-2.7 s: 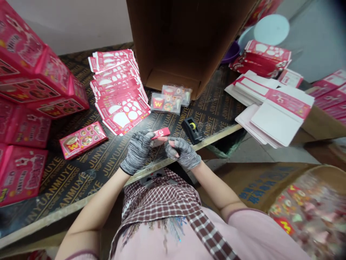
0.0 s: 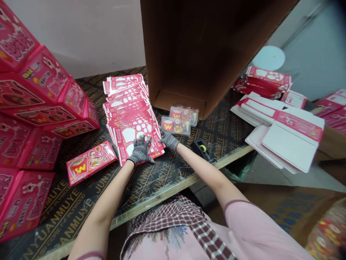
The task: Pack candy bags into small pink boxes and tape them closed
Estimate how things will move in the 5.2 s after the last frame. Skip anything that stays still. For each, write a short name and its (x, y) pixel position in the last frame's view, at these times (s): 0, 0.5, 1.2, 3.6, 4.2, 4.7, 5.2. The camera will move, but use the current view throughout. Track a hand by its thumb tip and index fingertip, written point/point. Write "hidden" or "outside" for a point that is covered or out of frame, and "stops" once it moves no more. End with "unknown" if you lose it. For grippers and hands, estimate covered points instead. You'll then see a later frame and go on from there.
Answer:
small pink candy box: (139, 144) (141, 164) (140, 179) (163, 175) (166, 176) (173, 172) (174, 172)
clear candy bag: (176, 126) (175, 129) (187, 203) hidden hidden hidden hidden
left hand: (154, 161)/(148, 137) (154, 172)/(145, 147) (148, 191)/(157, 177) (147, 166)/(147, 164) (159, 176)/(155, 174) (167, 168)/(169, 160) (168, 170)/(170, 162)
right hand: (152, 141)/(154, 125) (174, 130)/(177, 117) (177, 196)/(167, 188) (175, 158)/(169, 152) (173, 164)/(172, 161) (215, 155)/(216, 155) (216, 161)/(216, 162)

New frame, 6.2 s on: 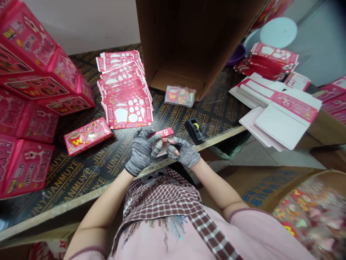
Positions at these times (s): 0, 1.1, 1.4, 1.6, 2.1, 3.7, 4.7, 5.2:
small pink candy box: (163, 140) (153, 139) (154, 143) (155, 148) (157, 147) (160, 134) (159, 132) (129, 133)
left hand: (160, 141)/(161, 136) (136, 136)/(144, 131) (140, 136)/(141, 133) (146, 144)/(143, 144) (146, 146)/(145, 145) (150, 139)/(156, 130) (154, 134)/(156, 132) (110, 136)/(106, 129)
right hand: (168, 139)/(165, 145) (154, 128)/(147, 125) (160, 126)/(158, 126) (166, 126)/(163, 132) (160, 131)/(162, 135) unknown

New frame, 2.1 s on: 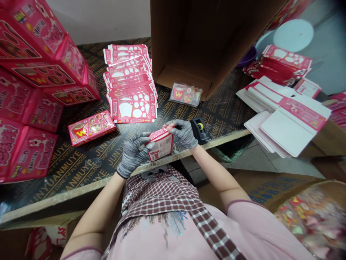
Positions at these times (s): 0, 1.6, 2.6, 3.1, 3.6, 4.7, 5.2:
small pink candy box: (161, 143) (164, 131) (163, 129) (133, 128) (92, 125) stops
small pink candy box: (134, 108) (134, 108) (134, 108) (134, 108) (134, 108) (148, 111) (138, 136)
clear candy bag: (186, 94) (186, 94) (186, 94) (186, 94) (186, 94) (186, 94) (177, 106)
left hand: (150, 142)/(149, 141) (155, 135)/(162, 126) (159, 131)/(161, 128) (114, 130)/(111, 122) (95, 118)/(90, 112) (154, 130)/(154, 108) (147, 144)/(142, 123)

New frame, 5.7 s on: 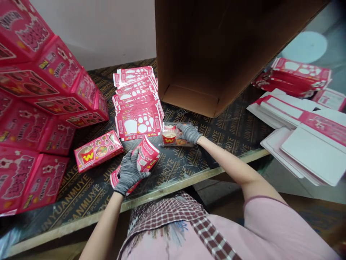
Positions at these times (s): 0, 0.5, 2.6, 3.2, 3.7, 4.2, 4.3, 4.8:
small pink candy box: (135, 167) (138, 184) (169, 171) (170, 172) (176, 173) (177, 171) (178, 172) (178, 169)
clear candy bag: (177, 134) (184, 192) hidden hidden hidden hidden hidden hidden
left hand: (147, 171)/(137, 149) (148, 188)/(153, 174) (154, 161)/(158, 156) (165, 162)/(160, 156) (169, 167)/(171, 161) (165, 165)/(171, 160) (166, 165)/(171, 164) (164, 163)/(167, 159)
right hand: (174, 137)/(174, 129) (172, 196)/(168, 187) (182, 149)/(174, 140) (180, 150)/(179, 150) (181, 169)/(177, 162) (218, 159)/(220, 160) (217, 159)/(219, 160) (219, 164)/(221, 167)

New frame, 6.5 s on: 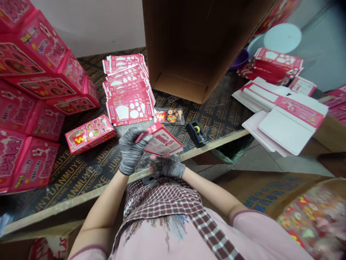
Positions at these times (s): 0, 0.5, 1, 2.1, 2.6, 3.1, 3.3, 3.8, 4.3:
small pink candy box: (161, 142) (147, 148) (137, 152) (167, 142) (186, 140) (188, 139) (181, 143) (167, 152) (170, 144)
left hand: (150, 136)/(146, 131) (137, 138)/(144, 134) (141, 138)/(139, 134) (150, 143)/(157, 134) (159, 143)/(168, 136) (160, 143)/(168, 135) (162, 142)/(167, 135) (161, 142)/(166, 133) (163, 144)/(168, 137)
right hand: (158, 153)/(151, 160) (161, 122)/(159, 123) unknown

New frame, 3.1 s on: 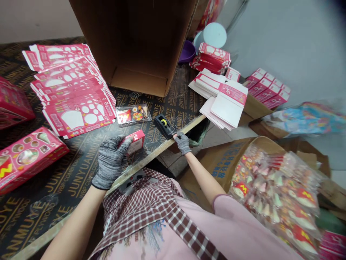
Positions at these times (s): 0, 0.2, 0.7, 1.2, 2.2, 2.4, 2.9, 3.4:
small pink candy box: (134, 142) (133, 143) (130, 146) (130, 144) (99, 153) (72, 149) (7, 165) (7, 165)
left hand: (125, 147)/(131, 137) (126, 146)/(131, 137) (125, 146)/(128, 135) (127, 148)/(132, 139) (75, 157)/(62, 143) unknown
right hand: (174, 135)/(175, 137) (175, 136)/(176, 137) (166, 135)/(160, 134) (140, 140)/(142, 147) (130, 148)/(126, 142) (111, 143)/(100, 131) (102, 118)/(101, 102) (103, 108)/(98, 106)

